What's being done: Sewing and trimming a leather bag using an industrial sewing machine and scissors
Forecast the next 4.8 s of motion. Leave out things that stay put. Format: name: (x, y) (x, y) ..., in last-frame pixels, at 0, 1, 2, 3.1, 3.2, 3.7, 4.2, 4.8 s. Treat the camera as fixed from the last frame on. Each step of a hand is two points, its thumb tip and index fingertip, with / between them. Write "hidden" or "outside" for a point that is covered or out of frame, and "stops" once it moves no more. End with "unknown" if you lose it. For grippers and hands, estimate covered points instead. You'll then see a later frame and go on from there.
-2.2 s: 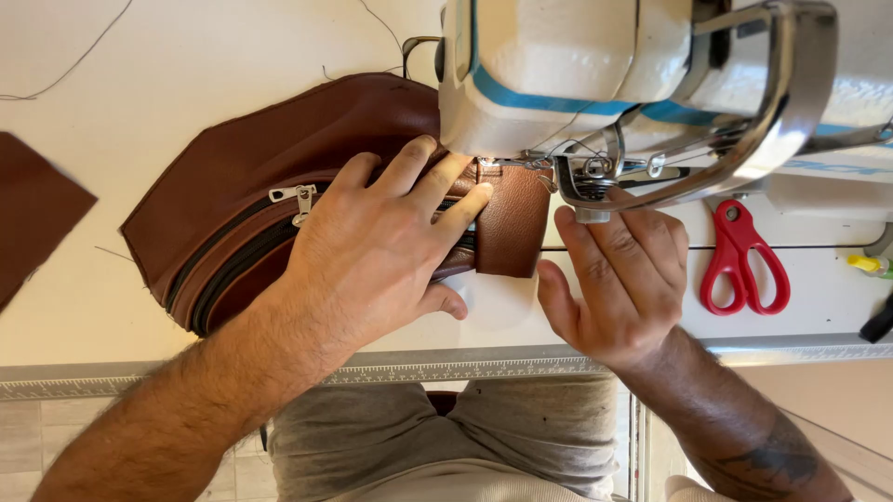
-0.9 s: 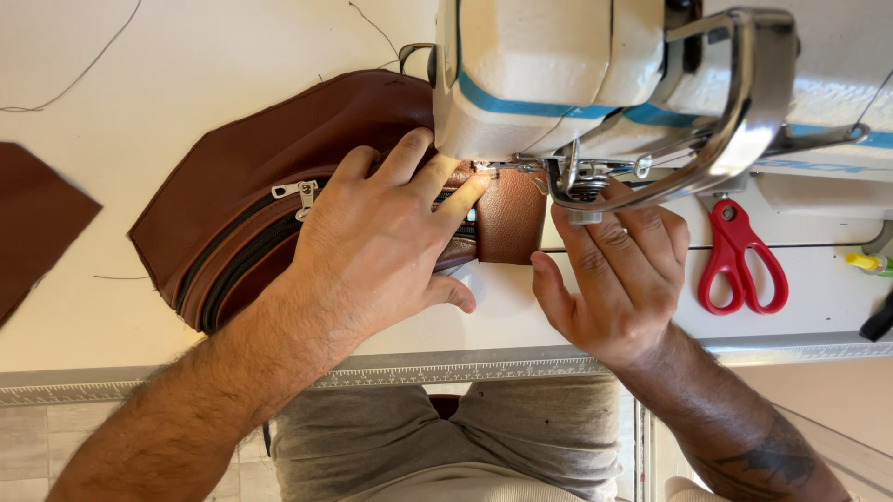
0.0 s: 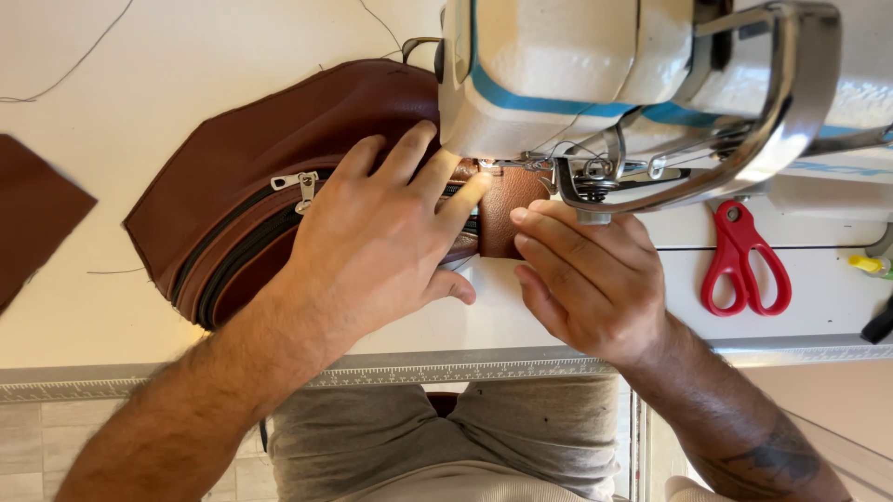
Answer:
brown leather zippered bag: (301, 174) (304, 170) (294, 153) (292, 134) (293, 133) (289, 129) stops
left hand: (467, 302)/(466, 182) (452, 261)/(454, 215) (443, 242)/(443, 201) (440, 230)/(438, 183) (442, 230)/(426, 197) (441, 233)/(421, 195) (440, 231)/(418, 191) (441, 233)/(420, 188)
right hand: (517, 270)/(522, 243) (494, 279)/(490, 239) (488, 272)/(482, 220) (484, 263)/(483, 209) (484, 261)/(481, 202) (539, 265)/(551, 217) (539, 250)/(553, 208) (542, 251)/(557, 206)

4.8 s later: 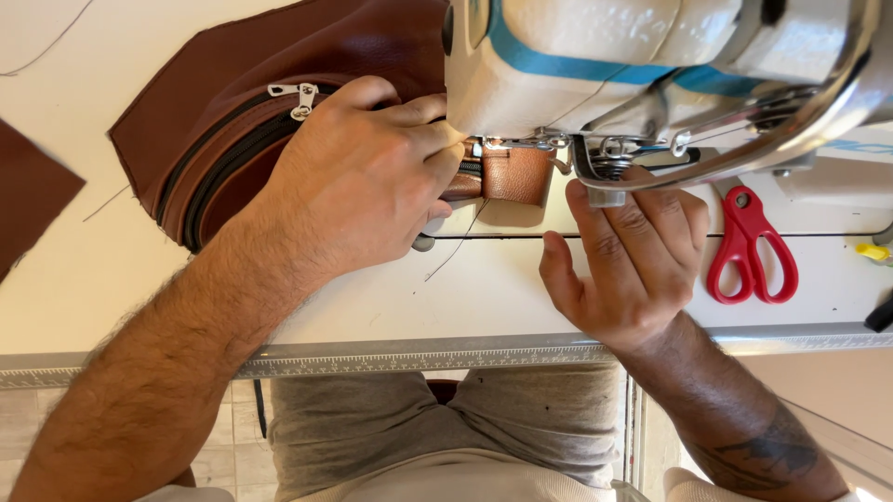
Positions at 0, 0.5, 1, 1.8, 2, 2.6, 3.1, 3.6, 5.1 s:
left hand: (447, 215)/(426, 168) (445, 213)/(425, 170) (451, 212)/(431, 168) (452, 229)/(453, 163) (476, 282)/(476, 159) (473, 301)/(480, 159) (471, 304)/(480, 162) (472, 302)/(481, 162) (461, 189)/(443, 171)
right hand: (554, 232)/(571, 186) (530, 246)/(543, 193) (492, 254)/(496, 200) (541, 230)/(566, 179) (538, 231)/(566, 179) (531, 228)/(560, 178) (529, 227)/(558, 180) (541, 252)/(561, 215) (503, 240)/(495, 203)

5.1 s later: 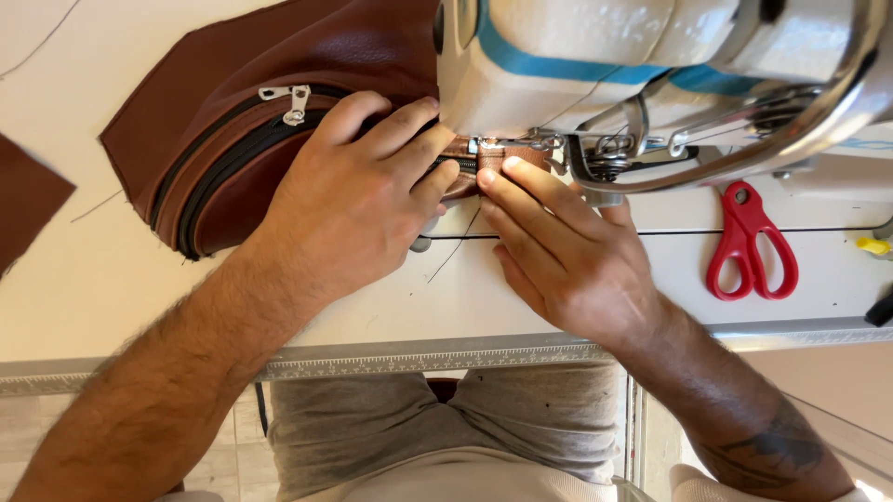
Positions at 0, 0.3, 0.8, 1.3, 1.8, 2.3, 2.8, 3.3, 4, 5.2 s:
brown leather zippered bag: (286, 107) (289, 105) (288, 102) (290, 98) (289, 98) (289, 91) stops
left hand: (457, 186)/(438, 168) (462, 167)/(443, 168) (441, 169)/(439, 161) (438, 168)/(446, 149) (439, 166)/(440, 157) (433, 160)/(440, 147) (446, 154)/(437, 170) (462, 157)/(454, 163) (455, 158)/(457, 147) (481, 233)/(488, 148)
right hand: (499, 237)/(491, 200) (495, 238)/(490, 203) (491, 242)/(493, 196) (496, 241)/(493, 188) (490, 240)/(495, 192) (489, 238)/(491, 184) (492, 250)/(489, 194) (486, 250)/(489, 194) (491, 237)/(488, 182) (553, 229)/(569, 184)

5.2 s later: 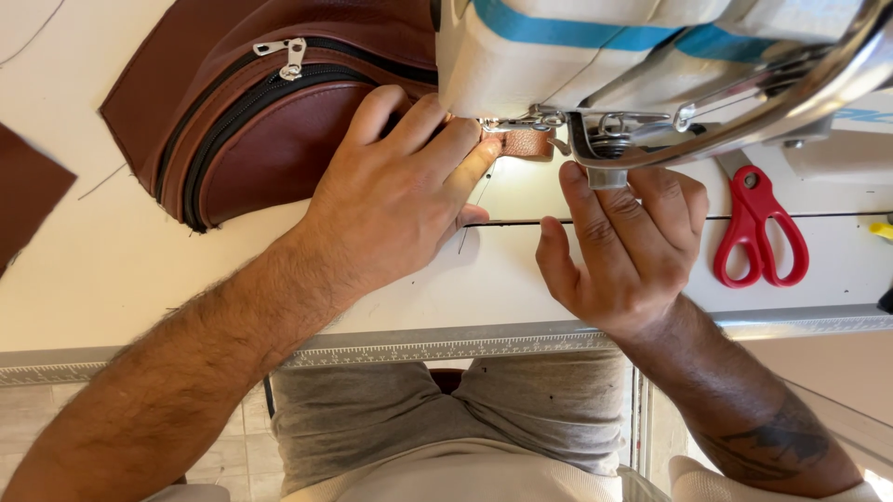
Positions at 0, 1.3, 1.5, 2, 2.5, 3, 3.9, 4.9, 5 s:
brown leather zippered bag: (287, 74) (285, 67) (285, 66) (283, 65) (285, 62) (283, 60) stops
left hand: (481, 221)/(486, 135) (480, 221)/(481, 132) (479, 224)/(485, 131) (481, 231)/(480, 136) (483, 229)/(477, 135) (483, 233)/(480, 130) (483, 236)/(480, 131) (429, 149)/(459, 122) (428, 146)/(458, 122)

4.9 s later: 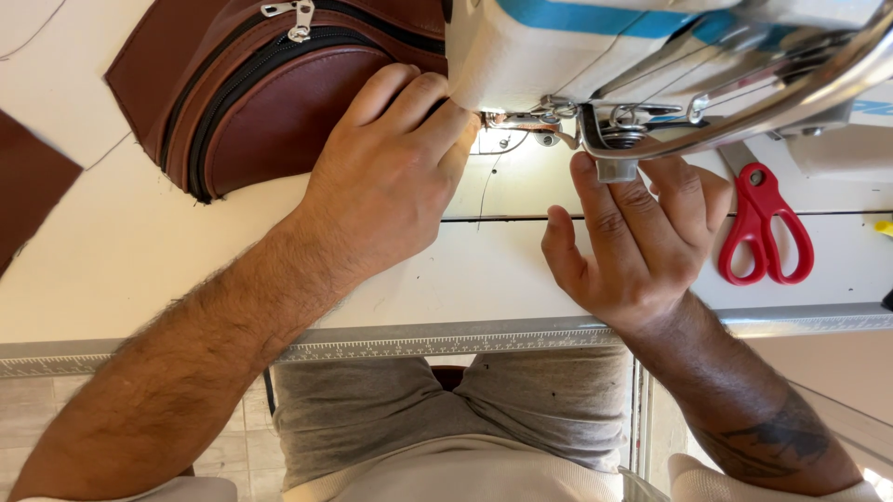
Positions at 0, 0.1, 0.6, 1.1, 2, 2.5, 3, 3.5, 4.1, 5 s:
left hand: (437, 145)/(466, 119) (436, 142)/(466, 118) (432, 141)/(457, 122) (439, 142)/(463, 121) (460, 164)/(460, 132) (461, 155)/(465, 125) (464, 170)/(456, 130) (462, 167)/(456, 122) (463, 166)/(455, 119) (442, 134)/(457, 118)
right hand: (559, 204)/(576, 157) (560, 204)/(576, 157) (551, 203)/(574, 149) (550, 201)/(573, 147) (545, 206)/(572, 158) (592, 220)/(633, 177) (582, 203)/(625, 136) (584, 203)/(624, 148) (583, 203)/(628, 130) (583, 205)/(627, 134)

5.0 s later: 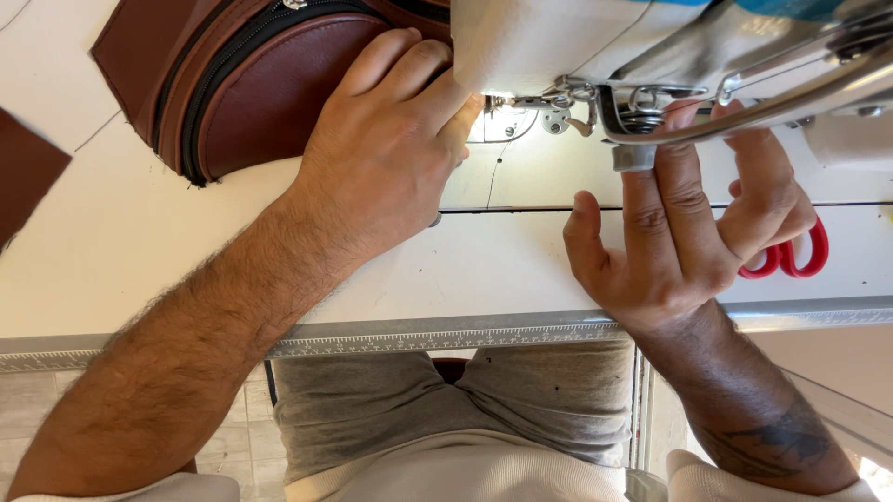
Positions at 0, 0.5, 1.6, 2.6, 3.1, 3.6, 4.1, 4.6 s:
brown leather zippered bag: (289, 31) (286, 36) (291, 41) (351, 69) (312, 144) (295, 261) (237, 311) (238, 321)
black thread snips: hidden hidden (684, 123) (684, 123) (684, 123) (684, 123) (647, 145) (396, 270)
left hand: (445, 123)/(461, 106) (441, 113)/(470, 95) (455, 122)/(470, 112) outside outside (170, 177)/(178, 201) (109, 265)/(129, 280) (117, 307)/(129, 289)
right hand: (595, 198)/(642, 123) (561, 188)/(589, 138) (615, 230)/(616, 193) unknown

